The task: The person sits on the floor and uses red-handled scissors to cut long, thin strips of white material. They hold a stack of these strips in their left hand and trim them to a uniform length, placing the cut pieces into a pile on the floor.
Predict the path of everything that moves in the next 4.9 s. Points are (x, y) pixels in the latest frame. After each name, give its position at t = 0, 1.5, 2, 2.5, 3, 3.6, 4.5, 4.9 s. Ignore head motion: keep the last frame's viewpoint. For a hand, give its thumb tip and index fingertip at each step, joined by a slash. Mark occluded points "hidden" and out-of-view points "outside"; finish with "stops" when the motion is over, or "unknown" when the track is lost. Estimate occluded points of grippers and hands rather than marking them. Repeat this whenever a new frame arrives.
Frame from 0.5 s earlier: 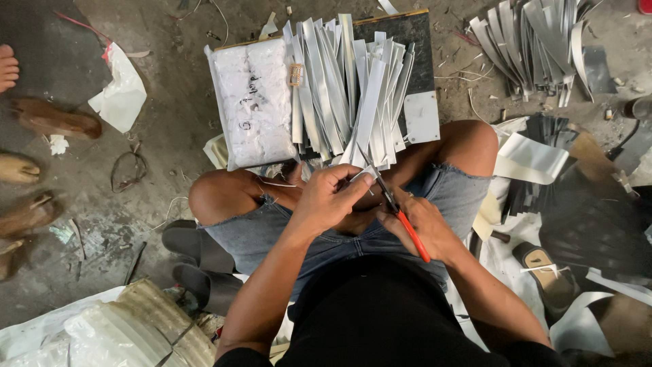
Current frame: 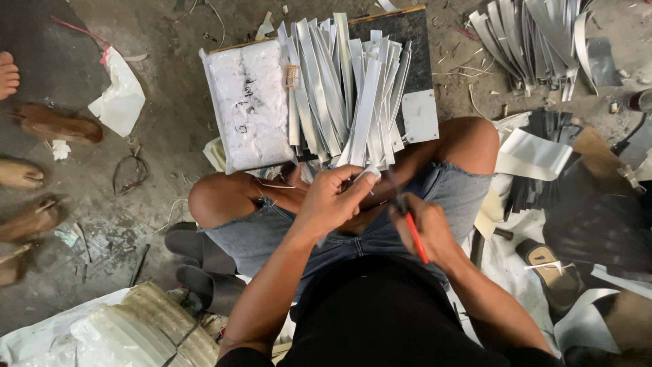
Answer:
red-handled scissors: (400, 208) (426, 248) stops
bundle of white strips: (373, 107) (383, 94) (392, 89) (410, 101) (423, 90) (336, 101) (328, 88) (327, 103)
small square metal buckle: (291, 76) (291, 76) (291, 76) (291, 76) (280, 77) (265, 79) (390, 87) (389, 93)
left hand: (372, 176)/(377, 177) (391, 129)/(371, 100) (399, 142)/(384, 100) (410, 141)/(398, 75) (315, 114)/(319, 76) (269, 87)/(268, 80) (340, 105)/(297, 90) (334, 100)/(302, 92)
right hand: (396, 212)/(402, 213) (382, 108)/(390, 100) (374, 113)/(392, 93) (383, 129)/(431, 69) (393, 84)/(402, 74) (327, 98)/(367, 53) (347, 96)/(375, 69) (339, 90)/(352, 86)

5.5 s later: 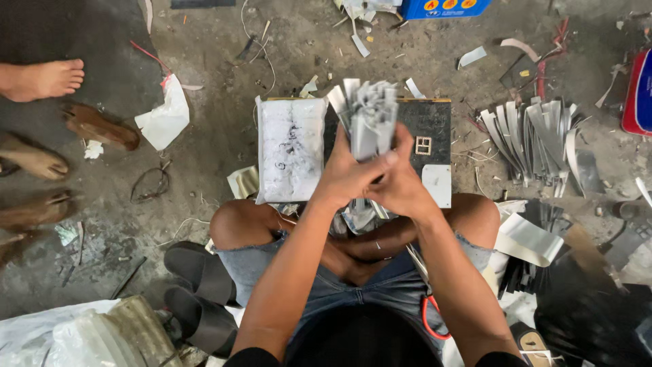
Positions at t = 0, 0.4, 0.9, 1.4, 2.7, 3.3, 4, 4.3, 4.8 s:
bundle of white strips: (370, 127) (389, 153) (397, 163) (418, 147) outside outside outside outside outside
left hand: (390, 157)/(363, 115) (406, 178)/(375, 117) (410, 197)/(393, 151) (411, 191)/(375, 140) outside outside outside outside outside
right hand: (356, 190)/(391, 126) (375, 188)/(372, 163) (383, 196)/(389, 142) (396, 184)/(391, 165) (303, 353)/(270, 325) (323, 313)/(297, 293) (341, 290)/(318, 271) (345, 284)/(323, 264) (360, 280)/(341, 258)

